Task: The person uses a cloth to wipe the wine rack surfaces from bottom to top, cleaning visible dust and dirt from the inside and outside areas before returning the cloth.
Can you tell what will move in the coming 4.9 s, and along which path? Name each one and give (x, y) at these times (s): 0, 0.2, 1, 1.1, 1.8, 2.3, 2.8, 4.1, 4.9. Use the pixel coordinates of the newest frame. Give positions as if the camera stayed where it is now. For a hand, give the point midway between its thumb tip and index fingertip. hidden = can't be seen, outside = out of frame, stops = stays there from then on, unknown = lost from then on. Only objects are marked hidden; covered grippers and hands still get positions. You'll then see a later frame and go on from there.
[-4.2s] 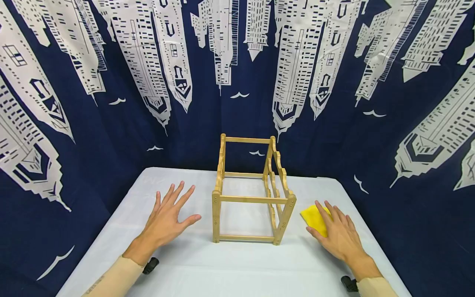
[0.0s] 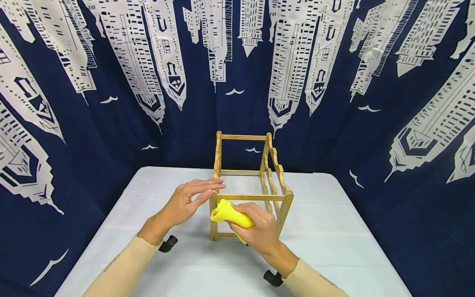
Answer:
yellow cloth with black backing: (232, 217) (228, 216) (223, 220) (223, 222) (224, 237) (223, 218) (222, 221) (230, 235) (259, 237)
right hand: (237, 214) (232, 212) (227, 219) (227, 222) (226, 236) (226, 217) (226, 219) (231, 233) (262, 234)

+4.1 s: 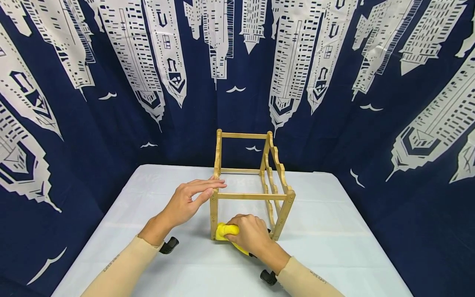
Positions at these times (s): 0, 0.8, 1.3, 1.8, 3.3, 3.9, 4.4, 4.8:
yellow cloth with black backing: (230, 234) (260, 236) (255, 237) (227, 237) (237, 206) (227, 199) (248, 200) (276, 200)
right hand: (232, 232) (263, 233) (258, 233) (232, 234) (240, 202) (231, 199) (253, 199) (280, 199)

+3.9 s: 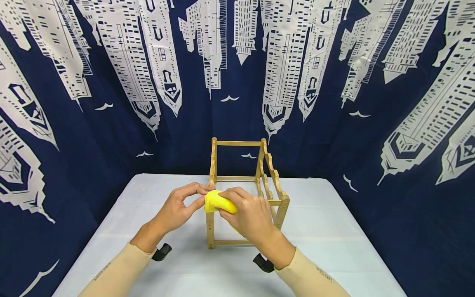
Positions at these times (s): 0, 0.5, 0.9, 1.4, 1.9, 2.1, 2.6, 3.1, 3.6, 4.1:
yellow cloth with black backing: (221, 204) (242, 205) (270, 204) (264, 205) (228, 205) (226, 205) (227, 205) (237, 202) (265, 201) (300, 206)
right hand: (225, 204) (247, 203) (273, 203) (268, 203) (234, 204) (229, 204) (230, 204) (239, 200) (268, 197) (304, 195)

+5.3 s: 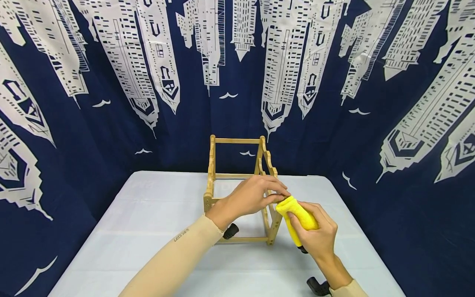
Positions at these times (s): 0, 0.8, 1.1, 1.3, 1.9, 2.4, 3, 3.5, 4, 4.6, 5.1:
wooden wine rack: (239, 190) (233, 189) (228, 188) stops
yellow cloth with black backing: (295, 217) (302, 221) (295, 222) (281, 224) (259, 216) (256, 216) (254, 230) (253, 240) (255, 246) (259, 232) (261, 218)
left hand: (291, 198) (277, 201) (264, 202) (261, 202) (260, 198) stops
right hand: (300, 210) (306, 213) (298, 215) (284, 215) (263, 211) (261, 215) (259, 228) (256, 237) (257, 242) (263, 225) (262, 216)

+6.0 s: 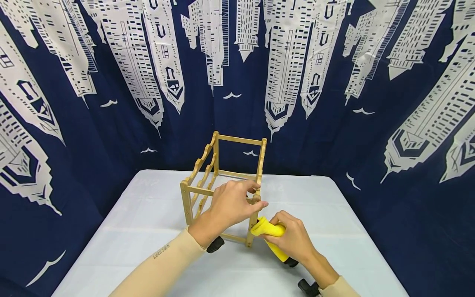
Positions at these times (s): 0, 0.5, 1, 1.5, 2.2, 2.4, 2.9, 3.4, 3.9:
wooden wine rack: (229, 187) (228, 187) (226, 186) (227, 184) (241, 184) (246, 185) (250, 184) stops
yellow cloth with black backing: (271, 234) (284, 222) (284, 218) (283, 217) (280, 217) (278, 218) (272, 219) (250, 224) (221, 229)
left hand: (268, 197) (266, 199) (254, 199) (238, 199) (221, 193) (219, 192) (214, 189) stops
right hand: (272, 232) (284, 219) (285, 213) (283, 213) (280, 213) (278, 214) (272, 214) (251, 221) (223, 226)

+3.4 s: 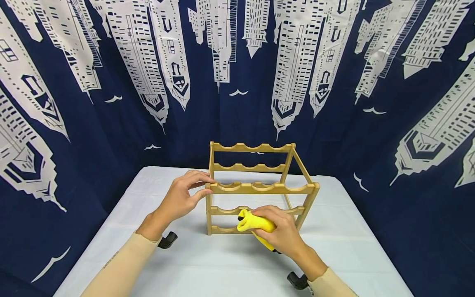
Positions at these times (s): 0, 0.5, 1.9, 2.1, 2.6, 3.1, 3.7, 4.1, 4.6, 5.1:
yellow cloth with black backing: (256, 225) (226, 229) (220, 234) (223, 234) (230, 234) (240, 233) (258, 235) (268, 231) (283, 234) (286, 232)
right hand: (257, 222) (228, 226) (221, 230) (225, 230) (233, 231) (242, 229) (260, 230) (270, 226) (286, 230) (288, 228)

